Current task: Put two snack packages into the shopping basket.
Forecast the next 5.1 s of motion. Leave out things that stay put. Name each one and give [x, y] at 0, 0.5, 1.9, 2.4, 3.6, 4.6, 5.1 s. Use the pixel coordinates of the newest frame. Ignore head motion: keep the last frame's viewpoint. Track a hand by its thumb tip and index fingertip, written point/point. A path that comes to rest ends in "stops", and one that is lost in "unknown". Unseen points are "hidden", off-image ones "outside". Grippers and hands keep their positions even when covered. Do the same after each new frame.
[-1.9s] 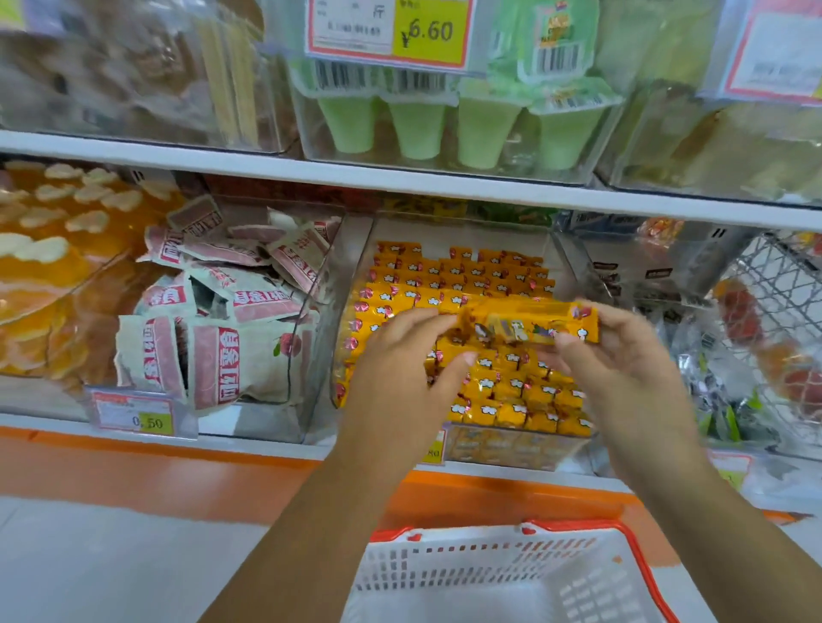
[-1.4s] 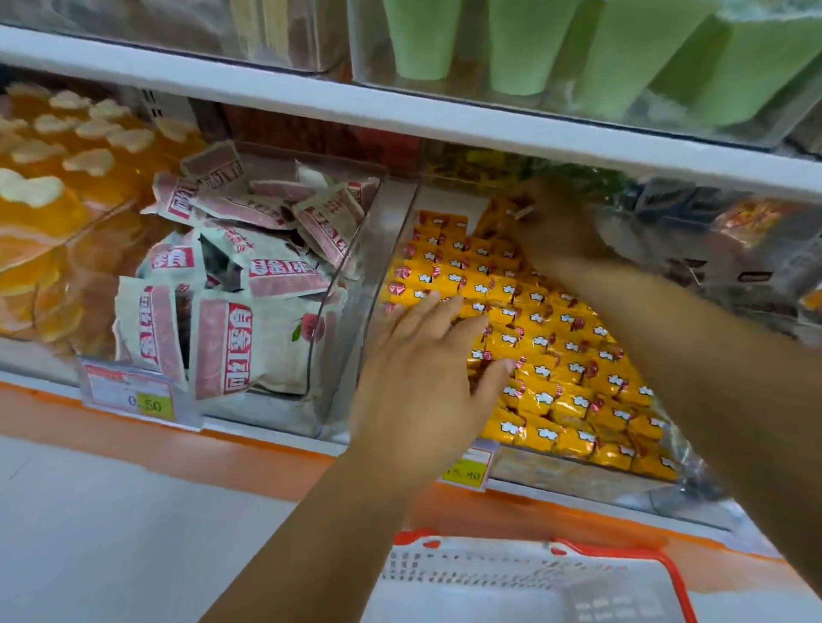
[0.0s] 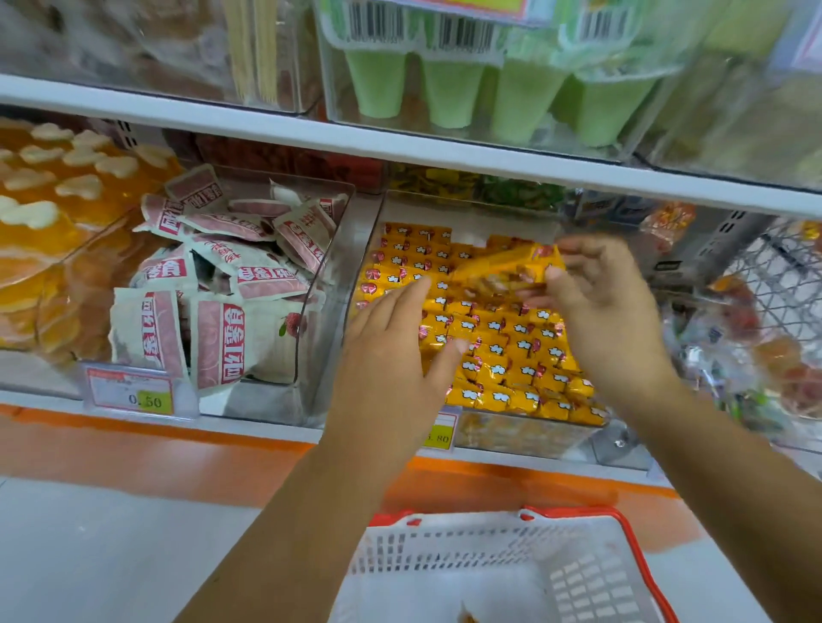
orange snack package: [507, 270] [565, 427] [582, 416] [580, 407] [579, 407] [586, 416] [532, 271]
left hand: [466, 332]/[428, 262] [533, 454]/[537, 410] [480, 380]/[510, 379] [496, 407]/[505, 365] [486, 376]/[481, 371] [509, 397]/[510, 410] [471, 325]/[451, 272]
right hand: [555, 266]/[555, 245] [657, 459]/[630, 400] [715, 451]/[671, 434] [684, 485]/[645, 418] [691, 451]/[676, 428] [703, 446]/[654, 429] [551, 272]/[567, 257]

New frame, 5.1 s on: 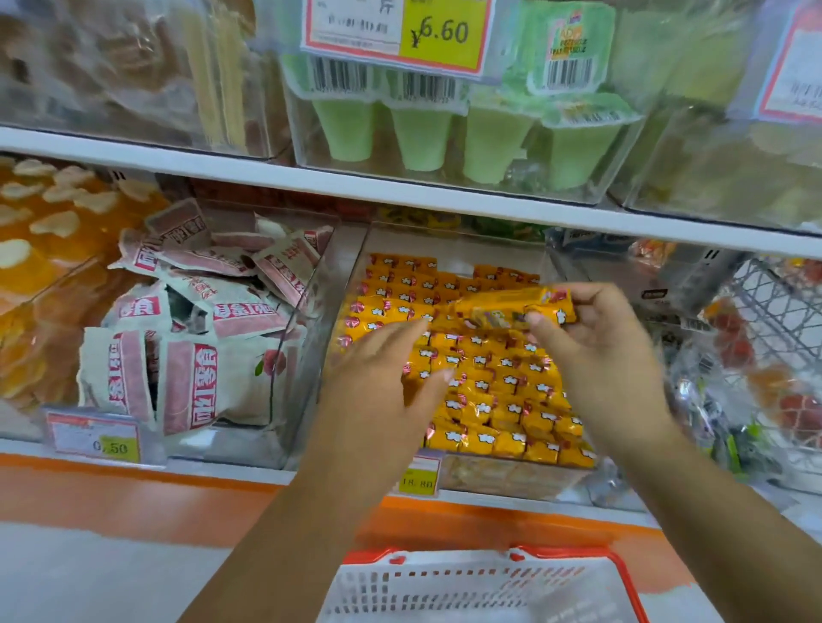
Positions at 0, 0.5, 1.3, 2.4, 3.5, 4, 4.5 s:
orange snack package: [511, 307] [453, 254] hidden hidden hidden hidden hidden
orange snack package: hidden hidden hidden [527, 488] [553, 470] [563, 469] [559, 454]
left hand: [450, 363]/[431, 307] [452, 373]/[429, 338] [449, 376]/[428, 342] [460, 489]/[453, 442] [462, 433]/[454, 439] [481, 482]/[480, 440] [465, 467]/[482, 414]
right hand: [531, 309]/[545, 293] [442, 263]/[445, 253] [482, 266]/[481, 270] [607, 525]/[593, 480] [659, 509]/[655, 483] [682, 567]/[629, 472] [669, 525]/[614, 457]

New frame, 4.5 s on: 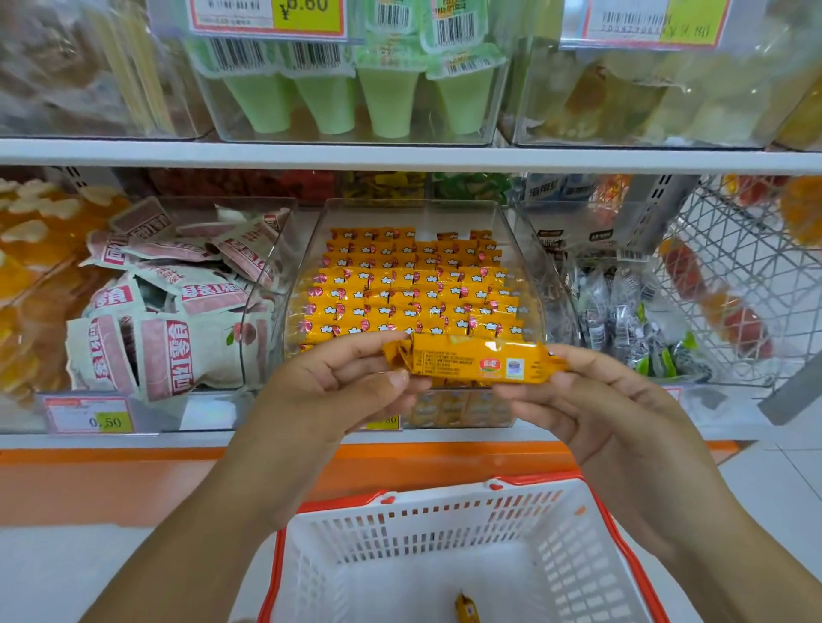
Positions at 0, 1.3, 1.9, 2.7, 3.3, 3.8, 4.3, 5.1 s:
orange snack package: [475, 360] [478, 364] [476, 360] [447, 204] [424, 236] hidden hidden hidden
orange snack package: hidden hidden hidden hidden hidden hidden [424, 315] [482, 391]
left hand: [397, 380]/[413, 339] [406, 368]/[418, 337] [416, 377]/[422, 335] [405, 324]/[389, 299] [406, 330]/[391, 319] [405, 329]/[391, 320] [409, 348]/[382, 279] [406, 388]/[429, 359]
right hand: [555, 396]/[525, 359] [544, 388]/[533, 348] [531, 394]/[529, 344] [454, 207]/[454, 194] [432, 240]/[414, 246] [448, 230]/[450, 237] [476, 314]/[470, 312] [561, 398]/[529, 365]

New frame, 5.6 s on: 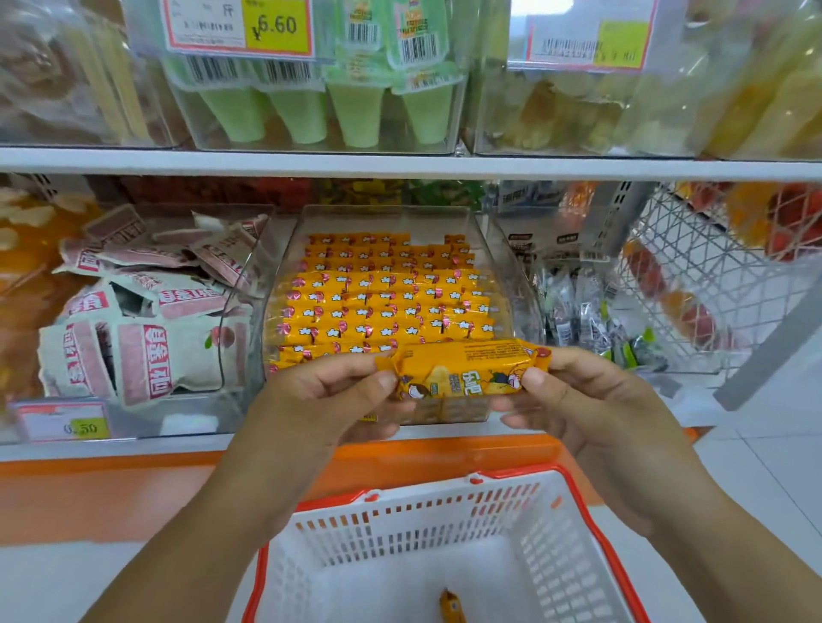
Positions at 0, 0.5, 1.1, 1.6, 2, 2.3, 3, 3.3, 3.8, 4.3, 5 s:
orange snack package: [465, 370] [446, 357] [439, 358] [438, 355] [446, 355] [447, 355] [441, 356] [431, 271] [426, 223] hidden hidden
left hand: [387, 380]/[403, 368] [371, 351]/[384, 337] [361, 360]/[381, 340] [368, 347]/[378, 362] [375, 346]/[388, 327] [373, 362]/[385, 329] [396, 365]/[401, 360] [372, 334]/[366, 302] [381, 336]/[370, 323] [381, 333]/[371, 320] [374, 321]/[373, 296]
right hand: [526, 378]/[505, 361] [517, 366]/[509, 358] [514, 366]/[487, 357] [522, 373]/[519, 379] [518, 353]/[507, 349] [515, 364]/[502, 343] [485, 356]/[482, 345] [456, 274]/[460, 244] [422, 228]/[420, 216] [425, 230]/[415, 225] [455, 210]/[463, 220]

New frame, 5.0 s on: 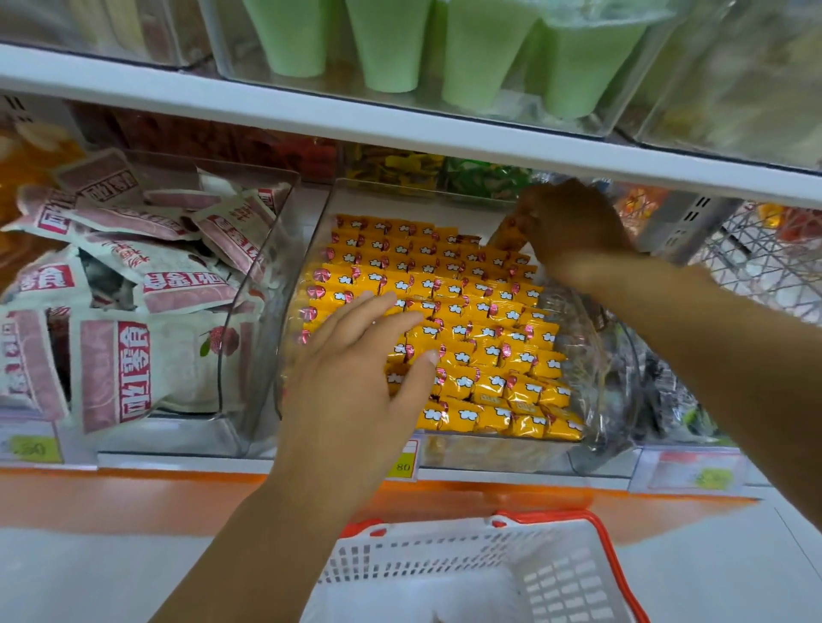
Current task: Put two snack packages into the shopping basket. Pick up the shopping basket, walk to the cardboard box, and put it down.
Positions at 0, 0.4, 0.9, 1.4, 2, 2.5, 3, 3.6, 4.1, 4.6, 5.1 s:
orange snack package: [511, 231] [529, 440] outside outside outside outside outside outside outside outside outside
white shopping basket with red handles: [469, 578] [469, 578] [469, 578] [469, 578] [469, 578] [469, 578] [469, 578] [469, 578] [469, 578] outside outside
left hand: [430, 351]/[424, 311] [507, 478]/[482, 347] [527, 572]/[512, 475] [507, 596]/[510, 496] outside/[451, 622] outside/[236, 590] outside/[238, 585] outside outside outside outside
right hand: [525, 209]/[531, 222] [559, 383]/[539, 369] [626, 597]/[610, 568] [610, 587]/[587, 579] outside outside outside outside outside outside unknown

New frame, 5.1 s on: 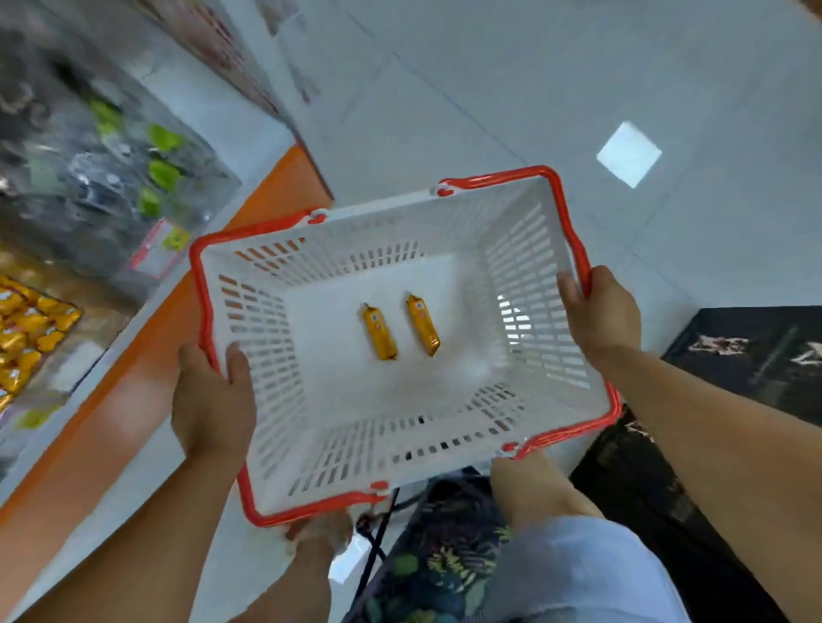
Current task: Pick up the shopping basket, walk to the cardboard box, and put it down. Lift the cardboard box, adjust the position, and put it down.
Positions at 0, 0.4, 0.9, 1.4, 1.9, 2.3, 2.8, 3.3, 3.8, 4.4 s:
orange snack package: [379, 331] [637, 181] outside outside outside outside outside outside outside hidden
orange snack package: [423, 324] [606, 229] [798, 122] outside outside outside outside outside outside hidden
white shopping basket with red handles: [405, 340] [643, 209] outside outside outside outside outside outside outside outside
left hand: [232, 344]/[210, 354] [514, 115]/[485, 124] outside outside outside outside outside outside outside outside
right hand: [568, 271]/[584, 297] outside outside outside outside outside outside outside outside outside

